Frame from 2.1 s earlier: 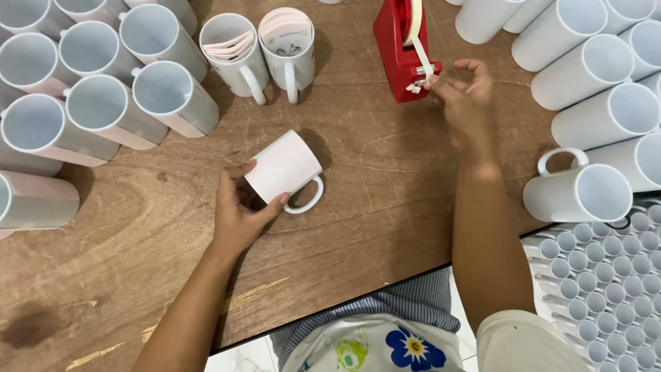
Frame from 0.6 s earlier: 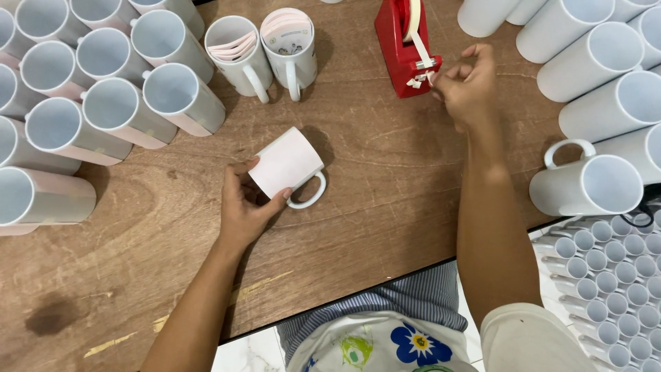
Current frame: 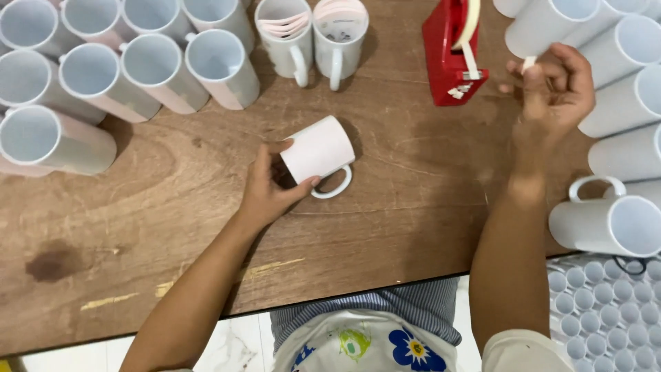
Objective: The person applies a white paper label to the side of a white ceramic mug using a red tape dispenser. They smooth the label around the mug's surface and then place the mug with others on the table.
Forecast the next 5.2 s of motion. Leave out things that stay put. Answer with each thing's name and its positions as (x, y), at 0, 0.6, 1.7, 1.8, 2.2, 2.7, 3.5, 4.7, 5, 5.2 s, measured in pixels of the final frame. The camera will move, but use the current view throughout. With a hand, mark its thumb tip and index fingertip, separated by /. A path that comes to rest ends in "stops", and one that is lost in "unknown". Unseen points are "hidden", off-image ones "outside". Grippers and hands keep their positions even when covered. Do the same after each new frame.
small piece of tape: (529, 64) (355, 98) (303, 122) (301, 126) (301, 129) hidden hidden hidden hidden hidden
right hand: (528, 61)/(545, 48) (359, 89)/(361, 87) (300, 121)/(304, 120) (298, 126)/(302, 125) (300, 135)/(301, 125) (296, 137)/(291, 113) (462, 62)/(468, 59) (481, 64)/(480, 61) (479, 78)/(503, 55) (475, 80)/(505, 61)

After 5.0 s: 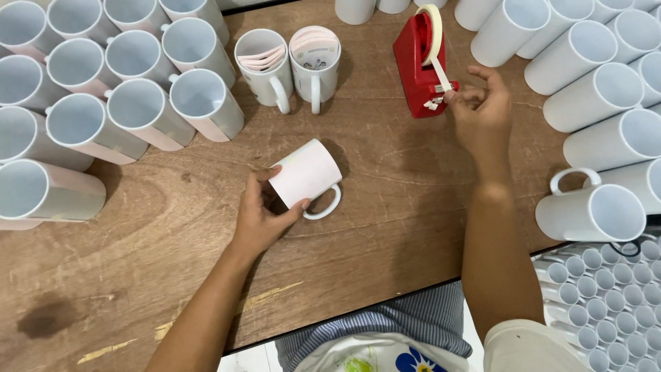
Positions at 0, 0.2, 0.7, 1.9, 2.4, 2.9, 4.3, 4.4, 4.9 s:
small piece of tape: hidden (446, 94) (480, 75) (359, 151) (334, 182) (317, 188) hidden hidden hidden
left hand: (306, 205)/(277, 175) (305, 207)/(278, 178) (303, 202)/(276, 173) (297, 196)/(270, 159) (299, 196)/(266, 159) (299, 197)/(261, 158) (298, 199)/(261, 159) (298, 200)/(260, 162) (294, 195)/(260, 163)
right hand: (448, 93)/(467, 71) (445, 96)/(469, 76) (478, 75)/(504, 65) (364, 147)/(365, 148) (339, 178)/(337, 168) (318, 187)/(347, 165) (324, 195)/(334, 151) (324, 190)/(335, 149) (321, 188)/(329, 150)

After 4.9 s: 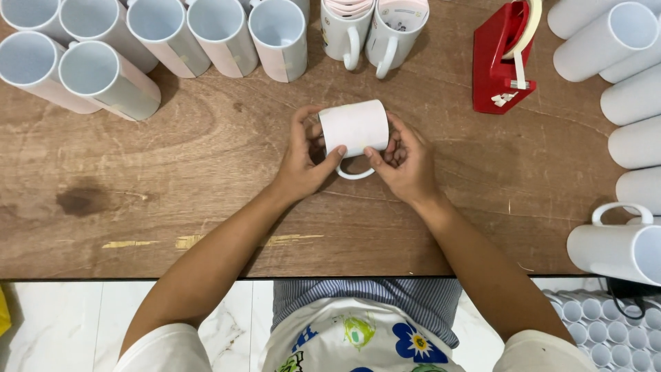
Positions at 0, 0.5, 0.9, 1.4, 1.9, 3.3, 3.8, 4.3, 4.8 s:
left hand: (343, 147)/(320, 106) (360, 148)/(331, 102) (359, 148)/(332, 106) (355, 151)/(332, 114) (355, 152)/(335, 120) (352, 153)/(334, 120) (355, 156)/(333, 120) (351, 150)/(330, 117) (352, 148)/(331, 115)
right hand: (368, 150)/(387, 114) (368, 145)/(386, 112) (364, 145)/(380, 124) stops

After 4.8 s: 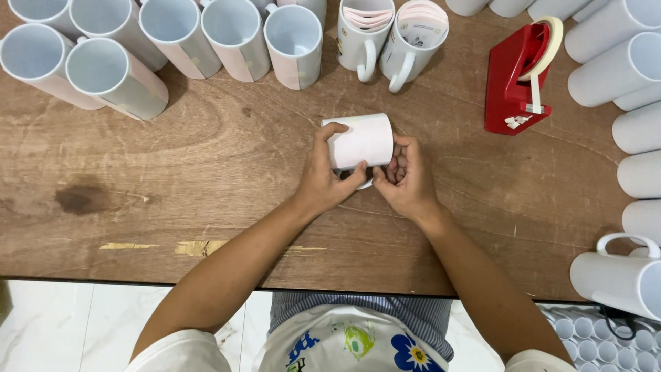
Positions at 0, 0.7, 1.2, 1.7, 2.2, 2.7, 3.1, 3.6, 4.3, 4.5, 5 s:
white mug wrapped in paper label: (358, 142) (358, 142) (372, 148) (380, 158) (374, 164) (372, 165) (373, 163) (371, 166) (366, 157) (363, 157) (369, 156)
left hand: (362, 164)/(343, 130) (356, 163)/(340, 129) (366, 180)/(363, 160) (372, 192)/(365, 165) (365, 185)/(358, 160) (361, 181)/(355, 161) (367, 187)/(365, 168) (369, 188)/(370, 174) (349, 162)/(351, 132) (348, 157)/(347, 126) (353, 160)/(357, 134)
right hand: (374, 169)/(391, 141) (377, 166)/(391, 139) (395, 161)/(404, 117) (391, 181)/(409, 121) (374, 188)/(401, 126) (377, 189)/(402, 126) (374, 187)/(398, 126) (383, 187)/(397, 129) (369, 183)/(390, 142) (366, 184)/(386, 143) (376, 163)/(393, 131)

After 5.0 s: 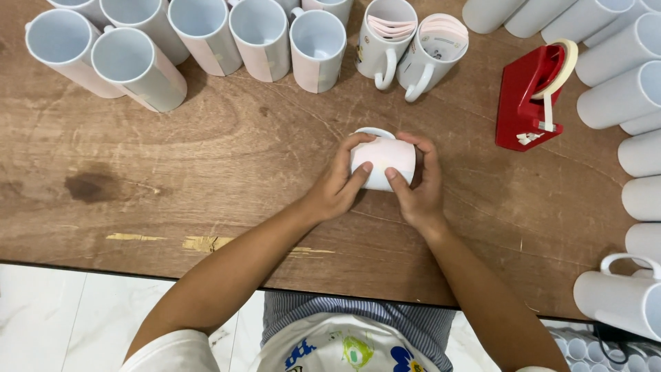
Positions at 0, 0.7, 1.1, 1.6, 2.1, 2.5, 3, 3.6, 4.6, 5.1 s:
left hand: (367, 165)/(372, 139) (370, 173)/(376, 165) (368, 173)/(378, 168) (369, 165)/(378, 154) (374, 169)/(380, 153) (379, 174)/(381, 152) (377, 174)/(382, 143) (376, 172)/(367, 137) (382, 172)/(384, 155) (381, 175)/(385, 157)
right hand: (389, 169)/(408, 139) (383, 170)/(414, 145) (386, 167)/(414, 152) (384, 166)/(414, 145) (393, 165)/(412, 145) (384, 173)/(408, 150) (387, 176)/(407, 148) (378, 203)/(407, 154) (375, 194)/(388, 157) (375, 194)/(386, 158)

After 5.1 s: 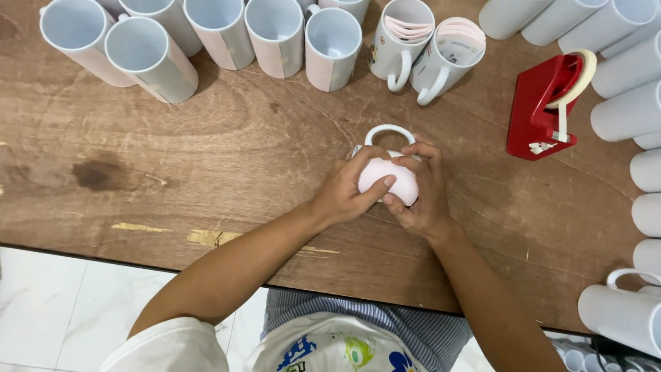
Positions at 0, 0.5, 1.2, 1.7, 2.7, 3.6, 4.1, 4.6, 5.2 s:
left hand: (390, 179)/(394, 160) (389, 175)/(396, 160) (393, 177)/(395, 168) (393, 182)/(394, 172) (391, 184)/(389, 158) (389, 189)/(389, 166) (385, 194)/(379, 147) (381, 209)/(403, 168) (385, 218)/(398, 192)
right hand: (382, 197)/(395, 161) (379, 201)/(394, 158) (381, 199)/(390, 155) (381, 197)/(389, 154) (378, 197)/(395, 159) (383, 201)/(396, 167) (387, 207)/(429, 143) (396, 201)/(431, 132) (361, 213)/(401, 159)

